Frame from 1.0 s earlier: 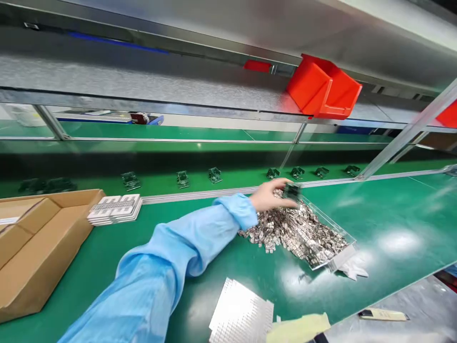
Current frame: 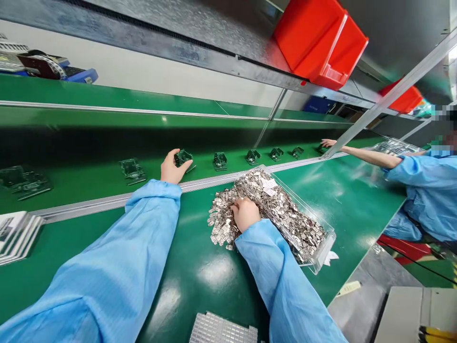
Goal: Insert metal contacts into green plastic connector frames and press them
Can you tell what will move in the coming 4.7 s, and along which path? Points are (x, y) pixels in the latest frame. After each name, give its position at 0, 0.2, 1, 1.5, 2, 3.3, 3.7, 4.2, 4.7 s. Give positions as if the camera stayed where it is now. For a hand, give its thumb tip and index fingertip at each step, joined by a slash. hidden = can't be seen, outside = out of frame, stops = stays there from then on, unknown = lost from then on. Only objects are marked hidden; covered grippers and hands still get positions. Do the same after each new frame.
green plastic connector frame: (184, 160) (180, 185) (185, 319) (195, 342) outside (189, 317) (199, 342) outside outside
ribbed silver sheet of contacts: (223, 331) (223, 331) (223, 331) (223, 331) (223, 331) outside outside outside outside
left hand: (192, 162)/(181, 151) (188, 192)/(176, 173) outside/(178, 307) outside/(190, 337) outside/(188, 333) outside/(189, 323) outside/(204, 342) outside/(196, 338) outside
right hand: (235, 207)/(233, 211) (242, 212)/(237, 211) outside outside outside outside outside outside outside

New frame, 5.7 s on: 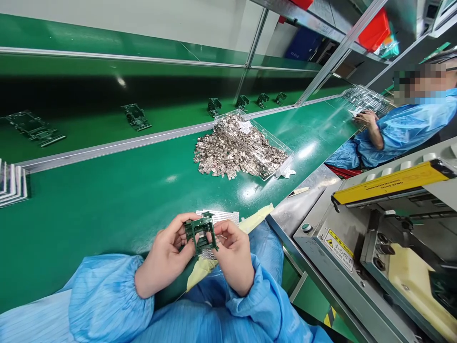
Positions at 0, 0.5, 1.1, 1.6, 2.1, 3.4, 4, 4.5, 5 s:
green plastic connector frame: (201, 234) (210, 249) (228, 261) (236, 213) (230, 217) (236, 218) (236, 224) (240, 227) (295, 278)
ribbed silver sheet of contacts: (217, 227) (217, 227) (217, 227) (229, 250) (228, 256) (228, 262) stops
left hand: (202, 237)/(201, 221) (210, 249)/(210, 233) (225, 256)/(227, 240) (235, 218)/(236, 204) (227, 221)/(231, 206) (240, 222)/(233, 205) (234, 227)/(235, 213) (233, 229)/(235, 213) (275, 264)/(291, 232)
right hand: (206, 235)/(211, 237) (217, 252)/(224, 252) (250, 267)/(245, 268) (241, 263)/(230, 269) (242, 255)/(233, 262) unknown

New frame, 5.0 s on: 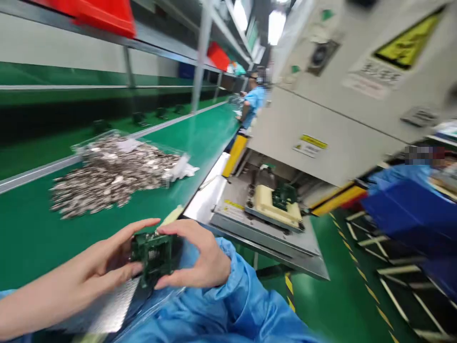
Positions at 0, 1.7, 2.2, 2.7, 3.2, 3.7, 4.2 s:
green plastic connector frame: (284, 194) hidden (48, 105) (40, 125) stops
green plastic connector frame: outside outside outside outside outside outside (61, 233)

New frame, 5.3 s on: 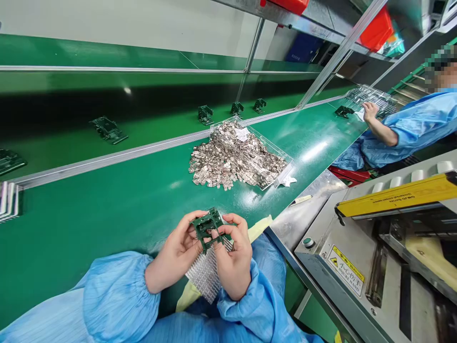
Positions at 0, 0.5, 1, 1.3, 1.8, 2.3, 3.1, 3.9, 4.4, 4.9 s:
green plastic connector frame: (209, 229) (209, 226) (198, 209) (198, 208) (196, 208) (197, 203) (202, 217) (206, 227) (207, 230) (204, 234)
ribbed silver sheet of contacts: (206, 272) (206, 272) (206, 272) (200, 264) (198, 267) (195, 268) (199, 270) stops
left hand: (209, 241)/(207, 217) (209, 239)/(206, 214) (207, 225)/(193, 215) (207, 226)/(194, 213) (207, 227)/(193, 210) (205, 222)/(193, 201) (202, 235)/(194, 208) (203, 238)/(201, 214) (201, 237)/(202, 217) (201, 235)/(201, 220)
right hand: (217, 235)/(215, 234) (221, 236)/(219, 237) (223, 234)/(215, 235) (210, 229)/(206, 233) (212, 230)/(203, 232) (205, 234)/(203, 236) (213, 241)/(209, 248) (217, 235)/(213, 234) (212, 231)/(210, 233) (208, 235)/(211, 233)

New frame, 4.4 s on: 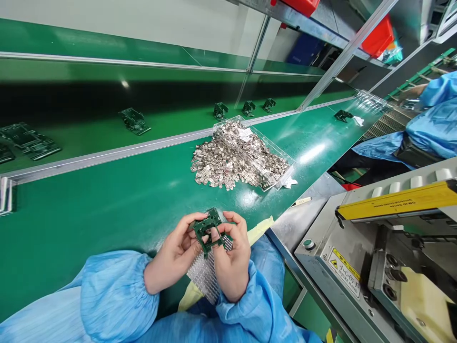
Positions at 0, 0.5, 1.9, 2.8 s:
green plastic connector frame: (208, 231) (205, 234) (228, 242) (226, 240)
ribbed silver sheet of contacts: (205, 273) (205, 273) (219, 276) (216, 269)
left hand: (205, 238)/(207, 218) (205, 236)/(205, 221) (232, 250)/(226, 229) (228, 247)/(223, 228)
right hand: (216, 232)/(214, 234) (212, 236)/(215, 234) (236, 267)/(228, 278) (225, 270)/(224, 277)

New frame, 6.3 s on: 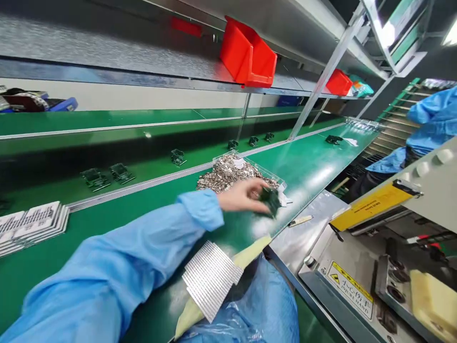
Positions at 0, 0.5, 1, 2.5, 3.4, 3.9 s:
green plastic connector frame: (268, 200) (205, 145) (204, 152) stops
green plastic connector frame: (178, 157) (178, 157) (182, 151) (182, 235) (186, 247) (188, 254)
left hand: (263, 209)/(264, 190) (209, 150)/(199, 144) (189, 161)/(179, 153) (188, 253)/(184, 231) (189, 254)/(189, 240) (194, 259)/(192, 245)

